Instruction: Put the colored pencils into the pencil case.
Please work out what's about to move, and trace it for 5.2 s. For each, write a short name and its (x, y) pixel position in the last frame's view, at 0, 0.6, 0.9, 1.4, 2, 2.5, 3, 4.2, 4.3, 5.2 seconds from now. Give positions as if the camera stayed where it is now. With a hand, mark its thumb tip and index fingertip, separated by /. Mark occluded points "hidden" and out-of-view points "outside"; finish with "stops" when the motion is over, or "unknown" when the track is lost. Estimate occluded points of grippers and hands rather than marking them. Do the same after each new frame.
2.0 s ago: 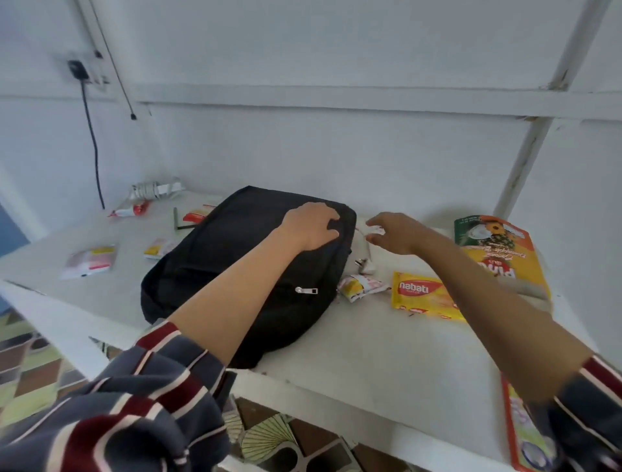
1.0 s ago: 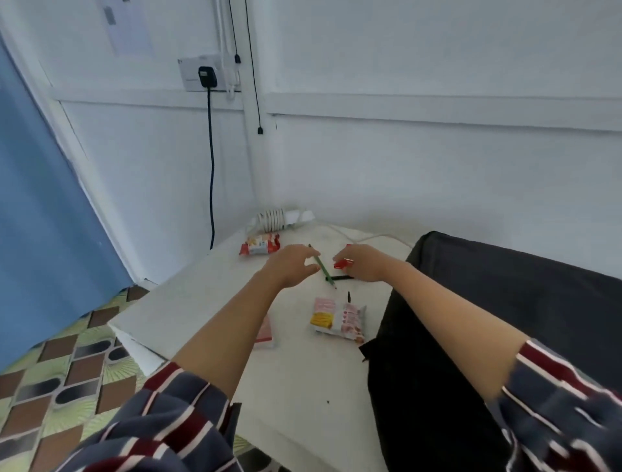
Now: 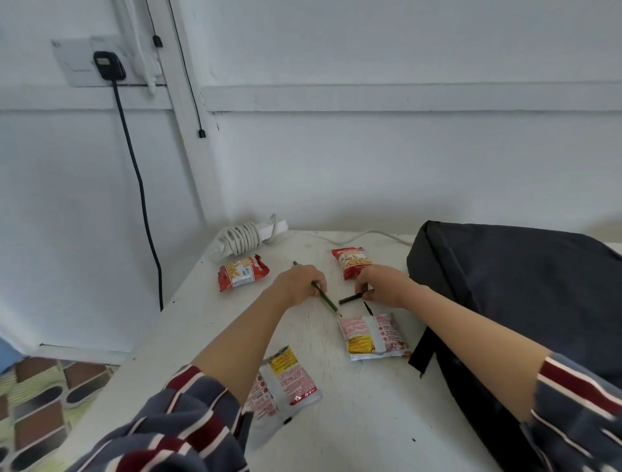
green colored pencil: (317, 288) (313, 292) (310, 292) (311, 288) (343, 218) (519, 210) outside outside outside outside
dark brown colored pencil: (358, 296) (361, 297) (363, 302) (379, 287) (392, 238) (556, 213) outside outside outside outside
left hand: (316, 291)/(323, 290) (314, 294)/(322, 292) (309, 293)/(318, 292) (311, 290)/(318, 289) (339, 226)/(343, 209) (527, 210)/(534, 183) outside outside outside outside
right hand: (363, 292)/(355, 289) (368, 281)/(370, 284) (359, 291)/(366, 294) (376, 289)/(374, 288) (388, 247)/(387, 236) (550, 230)/(546, 210) outside outside outside outside

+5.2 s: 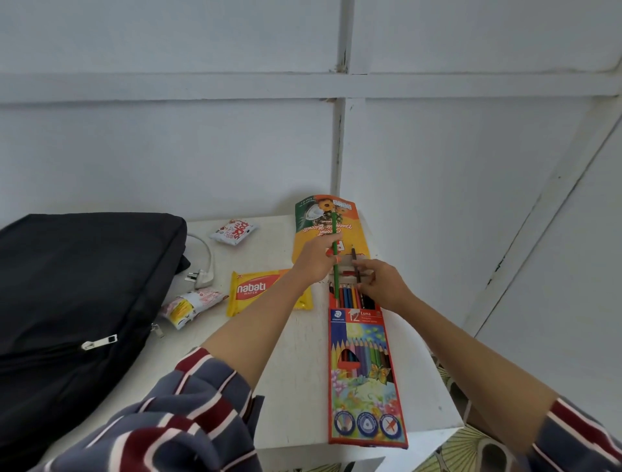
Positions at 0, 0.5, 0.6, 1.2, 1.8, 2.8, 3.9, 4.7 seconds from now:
green colored pencil: (335, 258) (339, 259) (339, 259) (342, 256) (344, 268) (351, 266) (348, 292) (348, 292)
left hand: (334, 257)/(340, 231) (338, 258)/(342, 233) (338, 258)/(342, 233) (341, 253)/(346, 226) (348, 269)/(346, 245) (351, 272)/(351, 243) (347, 317)/(333, 267) (347, 317)/(336, 268)
right hand: (357, 282)/(352, 260) (354, 316)/(352, 275) (354, 318)/(356, 269) (353, 316)/(353, 285) (352, 316)/(352, 265) (349, 257)/(353, 228) (342, 306)/(339, 271) (341, 308)/(343, 272)

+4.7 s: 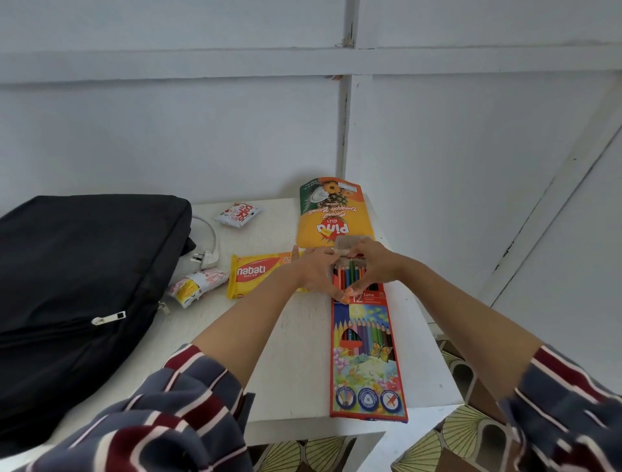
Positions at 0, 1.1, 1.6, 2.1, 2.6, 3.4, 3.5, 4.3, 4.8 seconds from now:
red colored-pencil box: (364, 340) (347, 338) (337, 335) (315, 319) (319, 313) (315, 312) (315, 313) (311, 316) (311, 316)
left hand: (350, 298)/(341, 250) (346, 295)/(348, 256) (351, 304)/(349, 251) (351, 298)/(329, 262) (348, 320)/(326, 275) (348, 319)/(331, 278) (348, 318)/(332, 278) (350, 318)/(332, 278) (350, 316)/(334, 267)
right hand: (344, 290)/(347, 255) (359, 275)/(358, 261) (373, 247)/(382, 227) (367, 275)/(367, 267) (371, 276)/(375, 268) (359, 281)/(365, 268) (358, 283)/(364, 270) (357, 276)/(355, 272) (354, 281)/(353, 276)

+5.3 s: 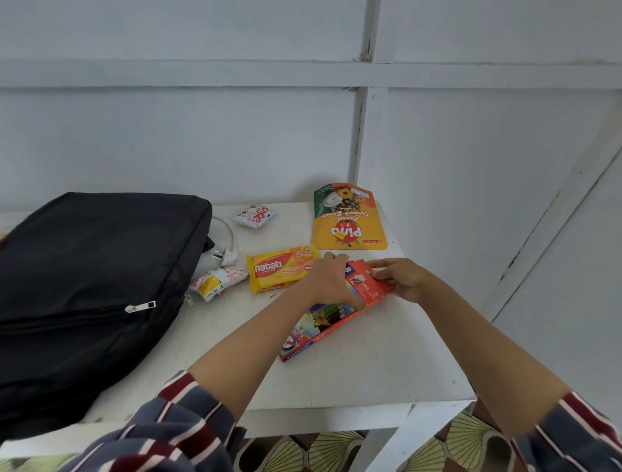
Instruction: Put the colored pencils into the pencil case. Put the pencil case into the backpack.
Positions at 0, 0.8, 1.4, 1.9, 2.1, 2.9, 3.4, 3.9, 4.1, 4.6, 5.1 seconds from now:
red colored-pencil box: (328, 310) (337, 304) (327, 316) (293, 385) (246, 432) (69, 440) outside (17, 425) (21, 422) (85, 311) (79, 293)
black backpack: (99, 289) (99, 289) (99, 289) (99, 289) (99, 289) (123, 276) (142, 274) (144, 274) stops
left hand: (367, 305)/(348, 255) (369, 278)/(345, 247) (331, 300)/(350, 270) (305, 351)/(336, 323) (264, 387)/(299, 352) outside (19, 339)/(34, 293) (25, 337)/(64, 320) (25, 331)/(60, 297) (25, 275)/(47, 227) (16, 264)/(36, 212)
right hand: (370, 274)/(365, 269) (374, 268)/(373, 257) (371, 281)/(364, 267) (358, 365)/(335, 314) (300, 433)/(289, 352) (141, 406)/(153, 354) (71, 439)/(113, 367) (86, 422)/(129, 346) (86, 411)/(132, 339) (136, 314)/(165, 282) (100, 300)/(155, 291)

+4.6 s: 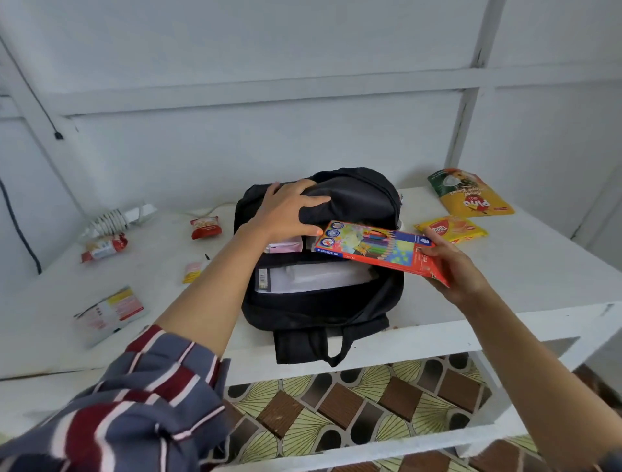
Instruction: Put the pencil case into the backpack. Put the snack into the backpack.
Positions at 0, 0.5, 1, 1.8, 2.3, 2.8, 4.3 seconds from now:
red colored-pencil box: (379, 248) (368, 238) (358, 239) (353, 229) (359, 234) (368, 242) (368, 242)
black backpack: (319, 255) (324, 251) (325, 253) (322, 257) (321, 261) (302, 260) (266, 263)
left hand: (322, 228)/(328, 194) (327, 218)/(330, 182) (326, 214)/(330, 180) (327, 215)/(330, 182) (324, 222)/(331, 202) (357, 195)/(328, 227) (463, 192)/(447, 183)
right hand: (418, 247)/(418, 228) (375, 243)/(401, 239) (363, 266)/(359, 249) (364, 249)/(357, 237) (365, 243)/(361, 231) (439, 263)/(437, 253) (489, 188)/(485, 181)

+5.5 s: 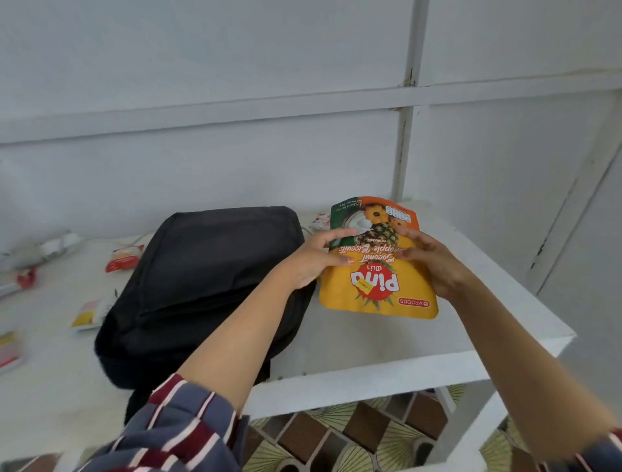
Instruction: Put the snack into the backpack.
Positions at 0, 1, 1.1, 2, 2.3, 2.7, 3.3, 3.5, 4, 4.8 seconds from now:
black backpack: (206, 290) (236, 270) (238, 270) (260, 269) (262, 273) (268, 264) (279, 277) (279, 276) (280, 276) (284, 279)
yellow Pina biscuit pouch: (376, 259) (264, 341) (246, 353) (235, 397) (231, 405) (228, 353) (202, 288) (193, 289) (191, 279) (198, 266)
left hand: (357, 263)/(363, 235) (177, 364)/(196, 332) (173, 347)/(189, 318) (176, 321)/(193, 316) (166, 310)/(194, 282) (165, 259)/(178, 234) (166, 267)/(179, 232) (166, 263)/(178, 229) (160, 270)/(176, 234) (162, 267)/(177, 230)
right hand: (391, 255)/(390, 232) (270, 342)/(268, 303) (250, 369)/(257, 306) (246, 389)/(240, 333) (244, 397)/(234, 343) (237, 341)/(221, 308) (202, 270)/(220, 250) (192, 285)/(217, 255) (187, 317)/(176, 276) (197, 312)/(183, 284)

